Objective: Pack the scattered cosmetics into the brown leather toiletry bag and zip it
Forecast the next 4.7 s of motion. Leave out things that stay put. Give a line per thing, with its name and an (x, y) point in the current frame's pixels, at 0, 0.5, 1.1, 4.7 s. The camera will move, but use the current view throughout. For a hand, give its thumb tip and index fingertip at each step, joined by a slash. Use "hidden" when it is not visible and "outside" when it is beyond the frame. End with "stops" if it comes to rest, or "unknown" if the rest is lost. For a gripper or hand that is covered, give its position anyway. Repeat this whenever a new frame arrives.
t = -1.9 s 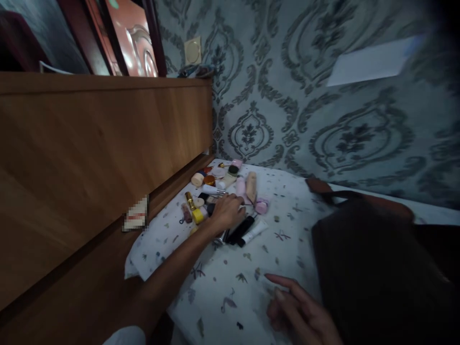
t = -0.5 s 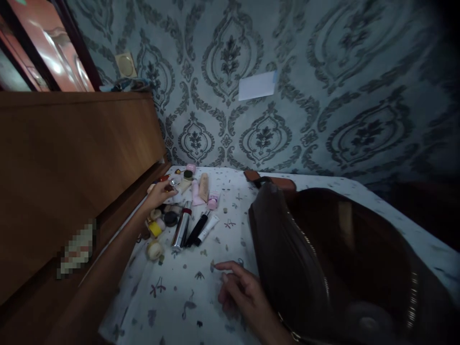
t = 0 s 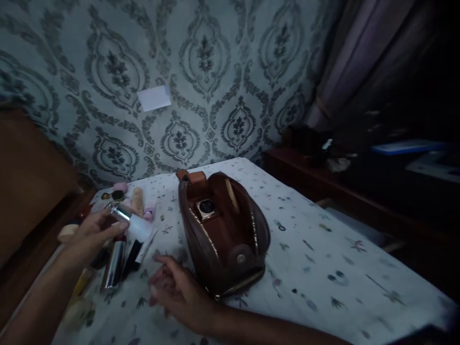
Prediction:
white bottle with silver cap: (132, 222) (154, 265) (224, 177) (211, 193)
left hand: (129, 219)/(130, 215) (144, 269)/(155, 253) (189, 237)/(199, 233) (204, 204)/(205, 203)
right hand: (146, 292)/(149, 263) (142, 293)/(148, 274) (209, 182)/(207, 177) (219, 167)/(214, 161)

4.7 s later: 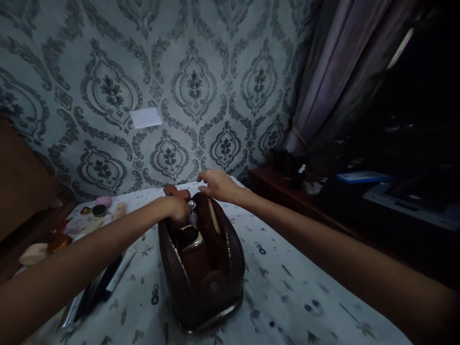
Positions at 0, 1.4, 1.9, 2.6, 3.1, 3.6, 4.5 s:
white bottle with silver cap: (192, 213) (198, 210) (197, 214) (192, 214) (192, 214) (188, 212) (183, 211)
left hand: (186, 224)/(187, 222) (196, 210)/(194, 208) (197, 212)/(192, 209) (175, 200)/(177, 199) (165, 213)/(168, 212) (162, 220)/(165, 217) (160, 230)/(161, 227)
right hand: (201, 188)/(197, 181) (205, 196)/(201, 191) (204, 195)/(201, 190) unknown

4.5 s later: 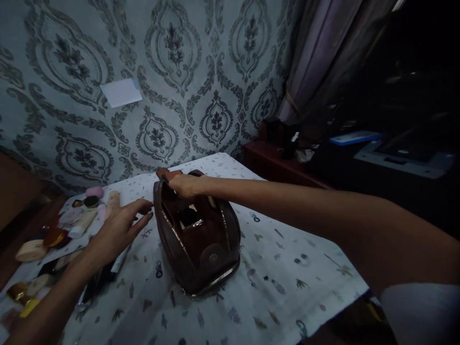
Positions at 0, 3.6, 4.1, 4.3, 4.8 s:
orange-red perfume bottle: hidden hidden (41, 212) (46, 209) (101, 254)
left hand: (153, 213)/(155, 210) (65, 202)/(62, 200) (48, 198)/(48, 197) (47, 197)/(50, 195) (95, 241)/(100, 230)

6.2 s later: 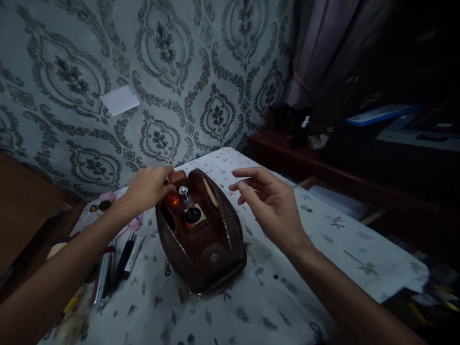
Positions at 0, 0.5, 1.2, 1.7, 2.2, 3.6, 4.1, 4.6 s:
left hand: (172, 184)/(169, 182) (173, 187)/(177, 184) (173, 192)/(178, 185) (170, 191)/(173, 189) (168, 195)/(174, 187) (169, 191)/(173, 190) unknown
right hand: (237, 181)/(231, 175) (242, 187)/(236, 186) (252, 190)/(245, 190) (244, 195)/(239, 194) (244, 198)/(238, 197) (244, 199)/(239, 200) stops

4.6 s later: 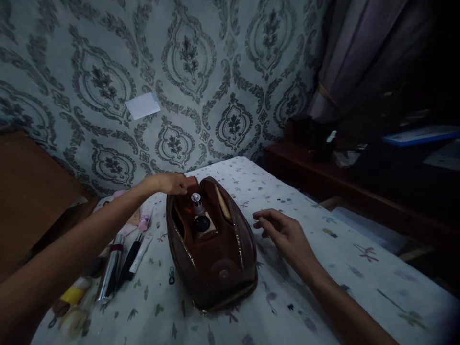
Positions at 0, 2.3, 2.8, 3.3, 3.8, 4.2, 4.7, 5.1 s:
tall silver bottle with red band: (111, 268) (111, 268) (108, 265) (114, 282) (115, 276) (117, 276) (119, 278) (109, 283)
right hand: (257, 217)/(252, 217) outside (108, 303)/(117, 292) (110, 290)/(115, 285) (114, 286)/(132, 272) (118, 288)/(136, 270) (115, 290)/(147, 260) (115, 289)/(135, 266)

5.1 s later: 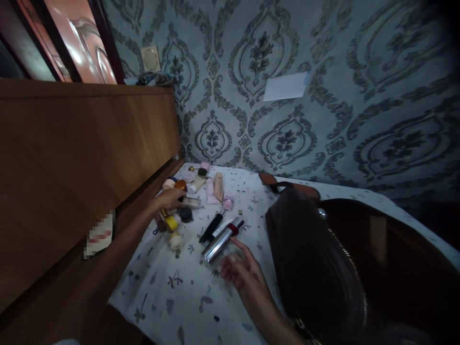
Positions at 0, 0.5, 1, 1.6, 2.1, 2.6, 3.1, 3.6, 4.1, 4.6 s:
beige foundation bottle: (191, 202) (220, 243) (227, 258) (231, 256) (227, 258) (227, 259) (227, 262) (230, 262) stops
black foundation cap: (180, 199) (196, 240) (193, 250) (203, 251) (198, 251) (199, 251) (202, 256) (202, 253) (201, 256) (205, 257)
left hand: (185, 205)/(186, 200) (208, 251)/(210, 240) (206, 259)/(205, 245) (204, 261)/(205, 243) (204, 263)/(203, 243) (206, 264)/(204, 244) (209, 266)/(208, 248) (209, 264)/(207, 245) (208, 266)/(208, 247) (211, 267)/(211, 249)
right hand: (231, 252)/(230, 239) (235, 247)/(233, 240) (236, 248)/(233, 248) (240, 249)/(236, 248) (236, 252)/(232, 250) (236, 252)/(232, 251) (232, 255)/(229, 254) (226, 263)/(227, 253) (220, 271)/(224, 250) (221, 272)/(223, 252)

